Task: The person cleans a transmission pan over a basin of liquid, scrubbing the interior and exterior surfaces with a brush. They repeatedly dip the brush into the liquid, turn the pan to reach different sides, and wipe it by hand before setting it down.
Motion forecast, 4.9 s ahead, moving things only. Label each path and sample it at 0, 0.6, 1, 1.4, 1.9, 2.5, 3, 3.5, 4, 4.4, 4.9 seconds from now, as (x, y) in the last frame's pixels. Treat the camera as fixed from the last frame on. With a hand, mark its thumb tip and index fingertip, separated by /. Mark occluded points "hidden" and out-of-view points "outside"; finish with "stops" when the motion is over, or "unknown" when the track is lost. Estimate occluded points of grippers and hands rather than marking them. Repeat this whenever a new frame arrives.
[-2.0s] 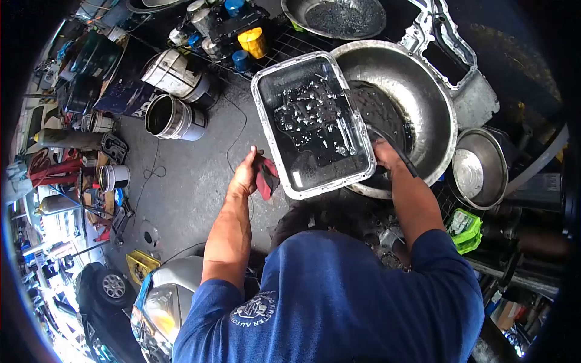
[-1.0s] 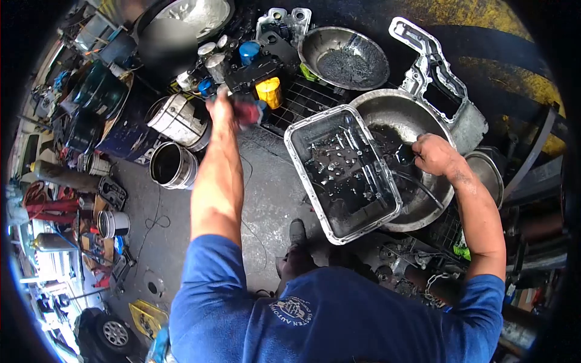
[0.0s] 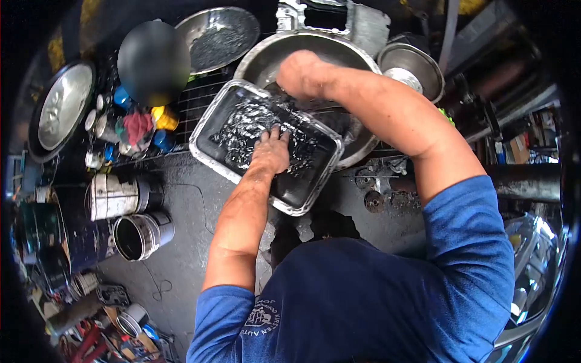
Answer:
cleaning paintbrush: (280, 93) (340, 92) hidden hidden hidden hidden hidden (314, 112) (339, 81) (323, 55) (264, 136)
handful of metal bolts: (268, 132) (277, 135) (275, 143) (270, 143) (264, 153) hidden hidden hidden hidden hidden (253, 141)
left hand: (280, 154)/(283, 130) (293, 142)/(290, 135) (291, 146)/(286, 141) (287, 144)/(282, 139) (281, 148)/(281, 146) (278, 154)/(275, 148) (273, 163)/(274, 156) (271, 157)/(269, 150) (280, 161)/(279, 153) (270, 149)/(268, 151) (237, 133)/(255, 121)
right hand: (302, 89)/(300, 86) (342, 99)/(344, 94) (310, 114)/(300, 108) (312, 129)/(306, 129) (306, 136)/(296, 132) (304, 123)/(303, 124) (301, 128)/(298, 127) (308, 125)/(301, 121) (344, 82)/(339, 79) (322, 62)/(340, 69) (266, 139)/(273, 127)

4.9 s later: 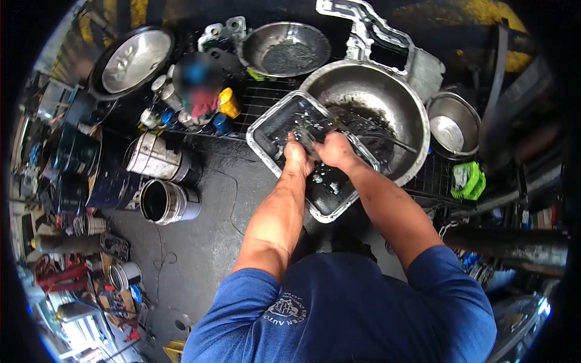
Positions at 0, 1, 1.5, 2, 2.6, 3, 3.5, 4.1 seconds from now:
cleaning paintbrush: (313, 143) (396, 164) (382, 140) (366, 101) (389, 141) (374, 96) (378, 123) (373, 102)
handful of metal bolts: (302, 147) (312, 152) (321, 141) (340, 107) (338, 110) (347, 106) (336, 108) (342, 108)
left hand: (291, 134)/(309, 129) (312, 145)/(313, 139) (317, 129)/(321, 128) (322, 90)/(342, 89) (324, 97)/(332, 97) (328, 85)/(354, 85) (311, 91)/(335, 94) (318, 87)/(349, 93)
right hand: (314, 146)/(323, 138) (396, 174)/(397, 164) (375, 147)/(380, 146) (364, 108)/(370, 110) (380, 154)/(386, 153) (374, 105)/(380, 109) (379, 126)/(387, 131) (375, 110)/(372, 103)

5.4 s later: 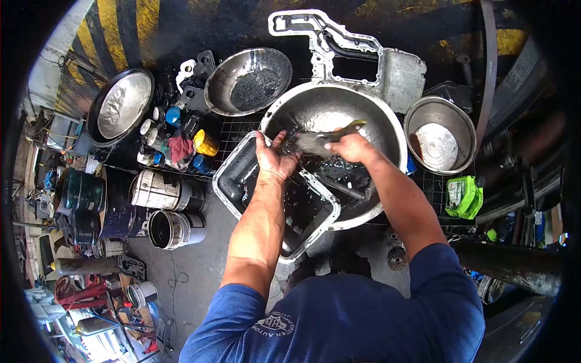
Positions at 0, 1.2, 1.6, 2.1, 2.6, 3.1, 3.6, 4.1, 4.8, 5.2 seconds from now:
cleaning paintbrush: (327, 139) (333, 143) (333, 140) (331, 135) (331, 132) (340, 142) (317, 138) (338, 160) (318, 134) (331, 147)
left hand: (257, 133)/(288, 132) (255, 126)/(286, 126) (267, 127)/(300, 136) (264, 122)/(296, 132) (274, 123)/(307, 134) (256, 123)/(294, 132) (267, 121)/(303, 129) (270, 122)/(288, 127) (253, 127)/(291, 116) (244, 131)/(280, 120)
right hand: (326, 145)/(338, 148) (332, 151)/(348, 155) (329, 150)/(342, 154) (331, 140)/(336, 136) (328, 141)/(331, 143) (339, 150)/(353, 155) (320, 144)/(321, 140) (339, 165)/(351, 166) (318, 143)/(321, 137) (332, 151)/(349, 160)

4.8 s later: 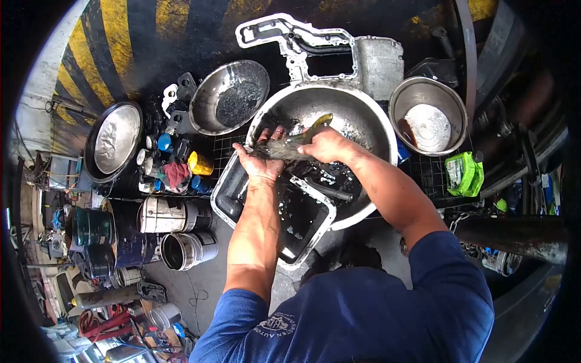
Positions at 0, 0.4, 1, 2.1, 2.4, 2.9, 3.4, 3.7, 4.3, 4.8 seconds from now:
cleaning paintbrush: (299, 140) (316, 150) (296, 140) (301, 138) (323, 149) (307, 132) (322, 141) (334, 163) (312, 128) (334, 140)
handful of metal bolts: (264, 152) (263, 155) (264, 155) (274, 154) (273, 153) (280, 158) (269, 155) (279, 145) (273, 142) (279, 142)
left hand: (234, 145)/(270, 128) (227, 151)/(260, 134) (235, 146)/(271, 131) (243, 140)/(275, 133) (257, 142)/(265, 139) (270, 144)/(280, 139) (266, 150)/(266, 144) (280, 155)/(281, 150) (281, 146)/(278, 138) (287, 153)/(288, 146)
right hand: (300, 150)/(303, 143) (317, 154)/(336, 159) (297, 149)/(302, 144) (302, 146)/(306, 139) (325, 151)/(341, 157) (302, 143)/(315, 146) (316, 150)/(335, 149) (334, 166)/(342, 164) (309, 132)/(325, 132) (335, 143)/(346, 137)

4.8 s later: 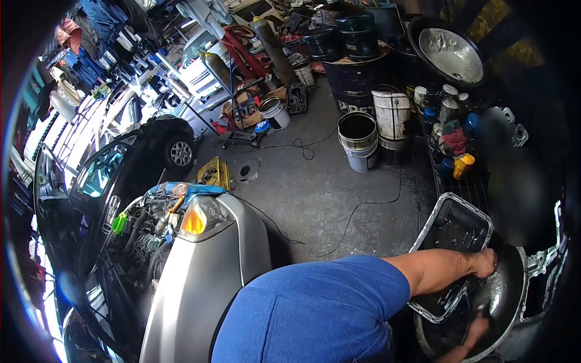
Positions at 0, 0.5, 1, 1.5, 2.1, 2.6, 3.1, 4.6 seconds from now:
cleaning paintbrush: (481, 309) (498, 299) (472, 315) (503, 300) (492, 306) (501, 299) (478, 309) (499, 303)
handful of metal bolts: (493, 262) (501, 267) (496, 258) (500, 267) (497, 262) (502, 265) (497, 258) (486, 280)
left hand: (484, 271)/(488, 270) (501, 273)/(503, 270) (499, 266)/(498, 268) (502, 271)/(501, 270) (492, 273)/(497, 270) (497, 275)/(501, 273) (492, 267)/(494, 267) (504, 257)/(505, 275)
right hand: (480, 310)/(481, 318) (501, 298)/(498, 301) (472, 312)/(473, 318) (503, 297)/(494, 308) (487, 309)/(488, 314) (498, 303)/(497, 304) (475, 314)/(478, 318) (492, 301)/(492, 303)

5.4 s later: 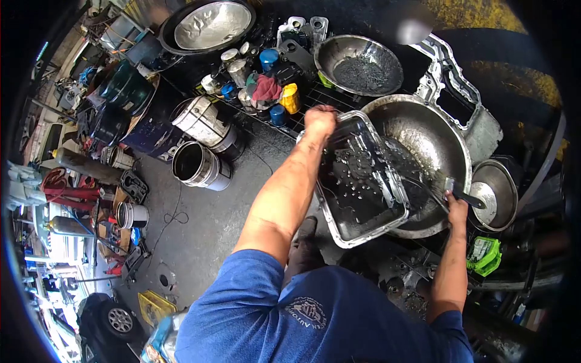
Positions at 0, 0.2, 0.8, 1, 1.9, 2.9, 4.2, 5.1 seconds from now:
cleaning paintbrush: (458, 192) (459, 197) (450, 226) (446, 224) (421, 205) (422, 193) (450, 142) (425, 163)
handful of metal bolts: (327, 113) (283, 110) (285, 89) (297, 79) hidden hidden hidden hidden
handful of metal bolts: (386, 184) hidden hidden hidden (374, 205) (364, 195) (388, 140) (388, 143)
left hand: (337, 114)/(333, 110) (291, 106)/(289, 106) (290, 90)/(287, 90) (303, 80)/(302, 80) (365, 213)/(379, 211) (362, 206)/(368, 200) (397, 128)/(400, 129) (398, 118)/(408, 127)
right hand: (448, 190)/(448, 202) (449, 193)/(448, 202) (442, 220)/(439, 228) (434, 214)/(434, 218) (412, 201)/(409, 213) (413, 199)/(414, 200) (444, 145)/(442, 148) (424, 168)/(426, 173)

